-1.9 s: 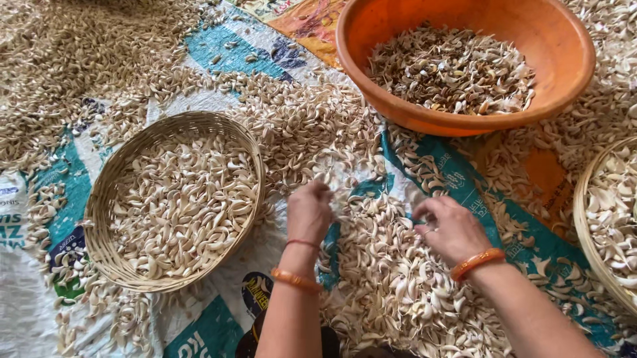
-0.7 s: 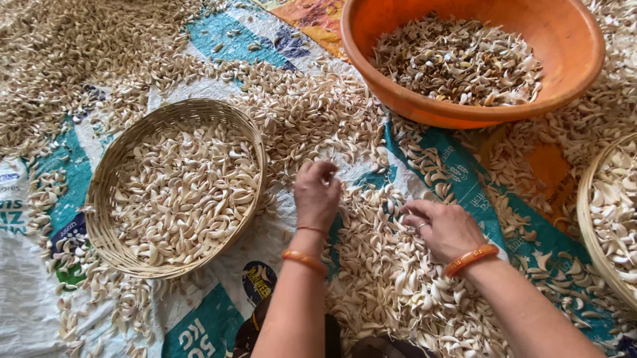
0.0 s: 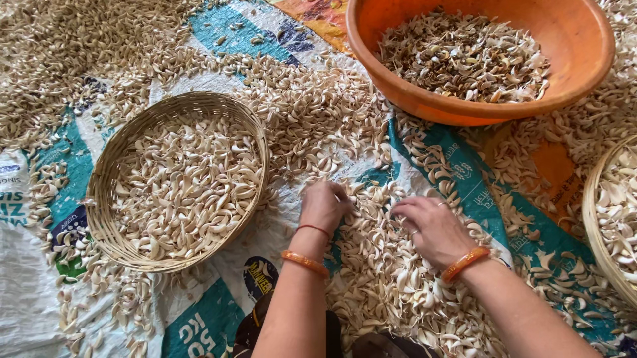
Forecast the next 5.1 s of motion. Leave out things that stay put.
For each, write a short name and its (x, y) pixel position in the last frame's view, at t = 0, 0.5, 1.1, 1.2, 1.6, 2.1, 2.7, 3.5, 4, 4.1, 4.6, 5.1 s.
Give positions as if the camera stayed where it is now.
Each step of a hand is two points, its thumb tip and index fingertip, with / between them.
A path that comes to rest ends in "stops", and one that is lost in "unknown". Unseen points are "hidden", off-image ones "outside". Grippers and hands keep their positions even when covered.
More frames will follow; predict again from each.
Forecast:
round woven basket of garlic cloves: (178, 182) (178, 182) (178, 182) (178, 182) (178, 182) (178, 182) (178, 182) (178, 182) (256, 176) (291, 176) stops
handful of garlic cloves: hidden hidden hidden hidden hidden hidden hidden hidden hidden hidden (423, 284) (439, 252)
left hand: (348, 207)/(346, 201) (358, 207)/(357, 204) (359, 204)/(357, 196) (365, 206)/(364, 198) (299, 193)/(300, 187) (307, 201)/(315, 195) (330, 192)/(331, 190) (326, 131)/(317, 118) (338, 192)/(337, 182) (373, 206)/(371, 192) (395, 329)/(396, 243) (444, 294)/(431, 233)
right hand: (401, 226)/(394, 211) (391, 233)/(386, 215) (387, 229)/(389, 220) (385, 246)/(382, 225) (408, 215)/(394, 204) (394, 226)/(394, 223) (391, 253)/(387, 234) (401, 263)/(384, 213) (407, 246)/(388, 210) (408, 245)/(397, 206) (455, 349)/(446, 254) (424, 284)/(421, 226)

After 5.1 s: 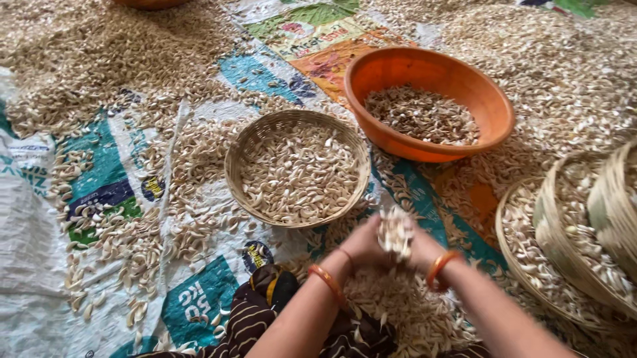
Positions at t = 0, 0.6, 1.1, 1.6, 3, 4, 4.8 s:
handful of garlic cloves: hidden hidden hidden (388, 258) (303, 157) hidden hidden
handful of garlic cloves: hidden hidden hidden hidden hidden (391, 214) (377, 249)
left hand: (397, 258)/(390, 222) (423, 256)/(415, 240) (422, 343)/(447, 325) (381, 244)/(354, 220) (311, 147)/(291, 142) (389, 211)/(368, 186) (366, 218)/(372, 219)
right hand: (384, 257)/(384, 217) (417, 270)/(414, 250) (434, 314)/(433, 280) (395, 250)/(423, 229) (323, 152)/(322, 142) (391, 218)/(412, 191) (391, 227)/(382, 225)

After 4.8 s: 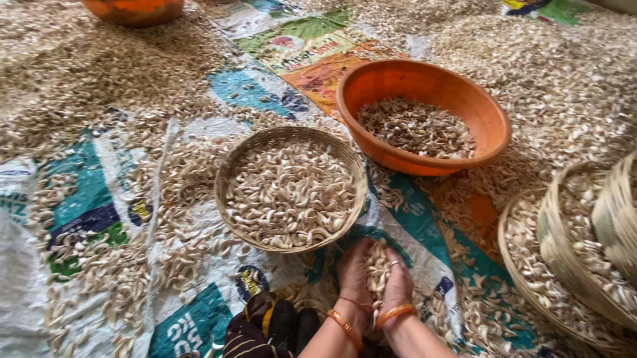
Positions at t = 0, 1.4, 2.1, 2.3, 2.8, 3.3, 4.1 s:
round woven basket of garlic cloves: (291, 189) (291, 189) (291, 189) (291, 189) (291, 189) (291, 189) (428, 263)
handful of garlic cloves: hidden hidden (390, 262) (402, 252) (404, 270) (344, 178) hidden
left hand: (365, 239)/(371, 239) outside/(440, 336) (397, 269)/(374, 247) (405, 248)/(387, 229) (398, 243)/(401, 243) (327, 149)/(327, 150) (402, 233)/(388, 215)
right hand: (391, 248)/(382, 246) (428, 347)/(431, 308) (392, 265)/(408, 247) (406, 250)/(418, 236) (415, 248)/(400, 245) (362, 165)/(369, 156) (481, 270)/(505, 264)

